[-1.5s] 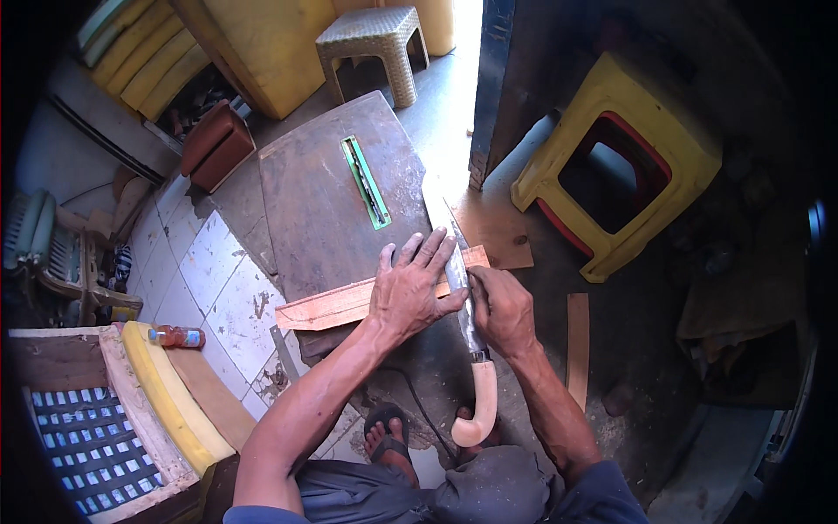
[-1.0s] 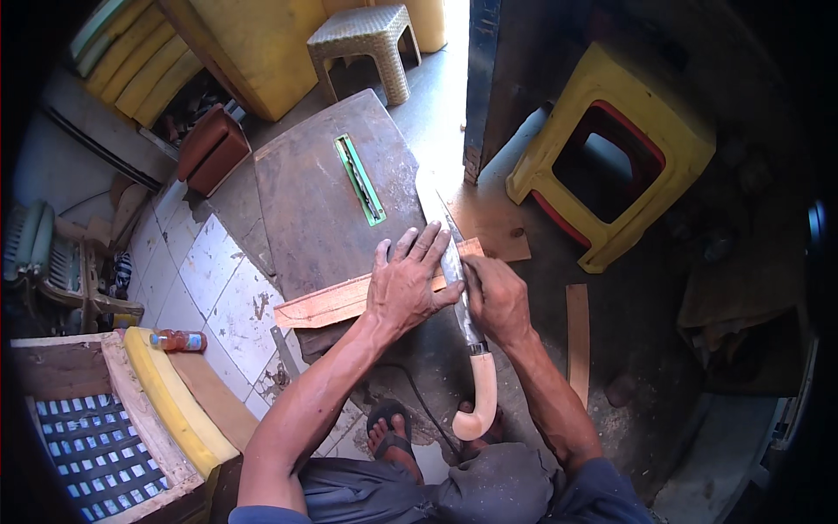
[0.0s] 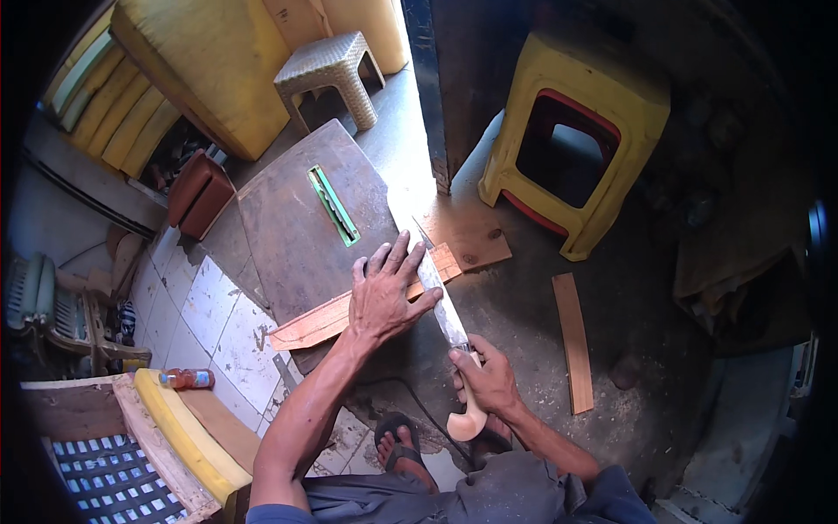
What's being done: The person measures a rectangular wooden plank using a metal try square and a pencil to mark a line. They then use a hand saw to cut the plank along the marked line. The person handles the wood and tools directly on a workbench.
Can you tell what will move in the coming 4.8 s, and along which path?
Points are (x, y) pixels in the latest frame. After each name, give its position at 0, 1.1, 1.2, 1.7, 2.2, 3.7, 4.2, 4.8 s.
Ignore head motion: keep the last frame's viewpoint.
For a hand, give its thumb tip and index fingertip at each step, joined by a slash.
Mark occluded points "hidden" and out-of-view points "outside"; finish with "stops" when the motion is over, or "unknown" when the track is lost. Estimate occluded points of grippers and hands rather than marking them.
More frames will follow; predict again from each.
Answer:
machete with curved wooden handle: (436, 291) (440, 298) (440, 298) (441, 299) (437, 298) (501, 273) (437, 273) (354, 334)
pencil-marked wooden plank: (360, 307) (360, 307) (360, 307) (360, 307) (360, 307) (351, 308) (326, 326) (322, 330)
short dark pencil: hidden hidden hidden hidden hidden (496, 334) (459, 328) (413, 320)
left hand: (438, 297)/(417, 243) (435, 302)/(417, 247) (434, 303)/(416, 248) (438, 302)/(419, 247) (434, 302)/(413, 246) (390, 322)/(385, 276) (324, 346)/(315, 311) (317, 335)/(303, 303)
right hand: (454, 353)/(452, 349) (448, 251)/(447, 246) (442, 250)/(441, 246) (448, 259)/(448, 253) (456, 276)/(456, 271) (495, 352)/(493, 342) (473, 357)/(485, 331) (422, 362)/(428, 332)

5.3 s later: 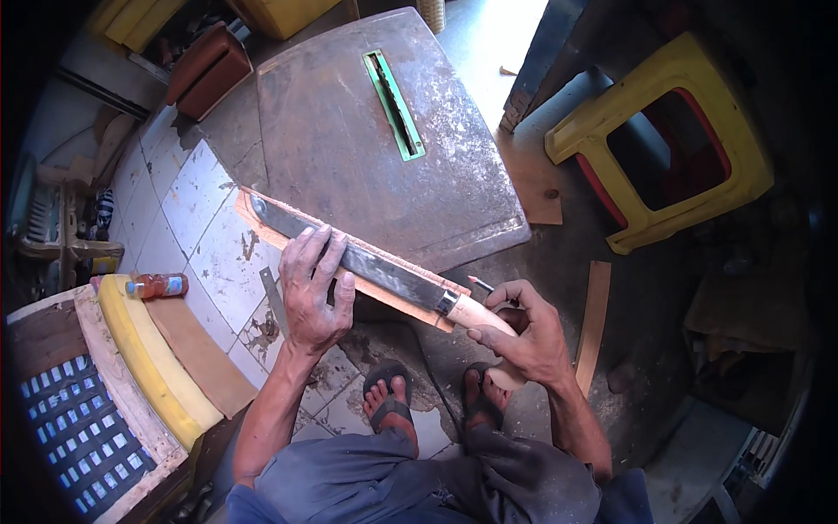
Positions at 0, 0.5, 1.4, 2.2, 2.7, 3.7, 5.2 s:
short dark pencil: (483, 286) (481, 293) (482, 295) (483, 296) (483, 283) (503, 277) hidden
left hand: (348, 273)/(341, 235) (337, 277)/(337, 247) (337, 278)/(338, 250) (334, 279)/(335, 251) (339, 265)/(340, 240) stops
right hand: (474, 333)/(491, 302) (472, 340)/(488, 311) (473, 343)/(489, 314) (476, 344)/(491, 315) (477, 324)/(494, 297) (494, 315)/(506, 294) (471, 339)/(466, 328)

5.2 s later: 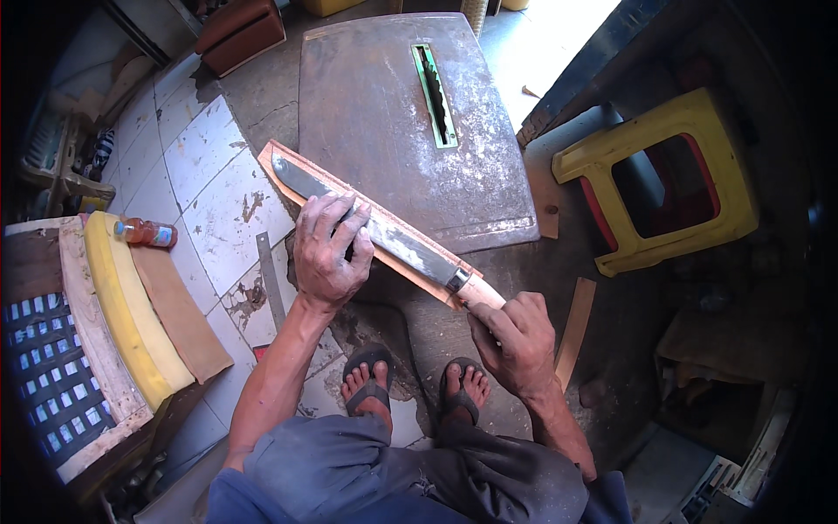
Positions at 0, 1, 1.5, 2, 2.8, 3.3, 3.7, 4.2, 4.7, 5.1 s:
machete with curved wooden handle: (401, 246) (402, 247) (402, 247) (402, 248) (401, 248) (402, 247) (400, 266) (423, 288) (431, 288) (432, 287)
short dark pencil: hidden hidden hidden hidden hidden hidden (487, 314) (508, 388) (505, 378) (503, 370)
right hand: (476, 323)/(476, 309) (469, 316)/(466, 306) (471, 320)/(466, 304) (469, 317)/(467, 307) (468, 316)/(468, 309) (480, 311)/(481, 300) (496, 313)/(498, 325) (469, 384)/(494, 392) (464, 392)/(487, 406) (474, 373)/(496, 375)

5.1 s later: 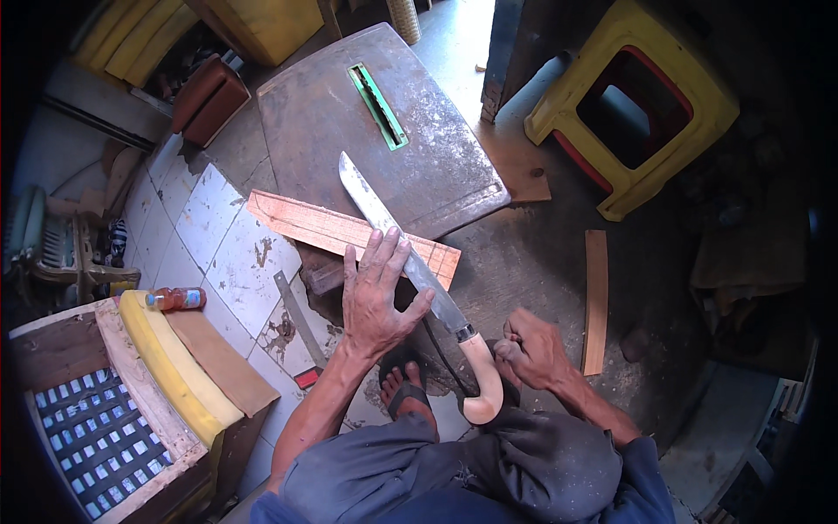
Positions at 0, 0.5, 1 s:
short dark pencil: (516, 341) (459, 285) (449, 280)
right hand: (486, 350)/(512, 347) (469, 293)/(471, 282) (457, 292)/(458, 275)

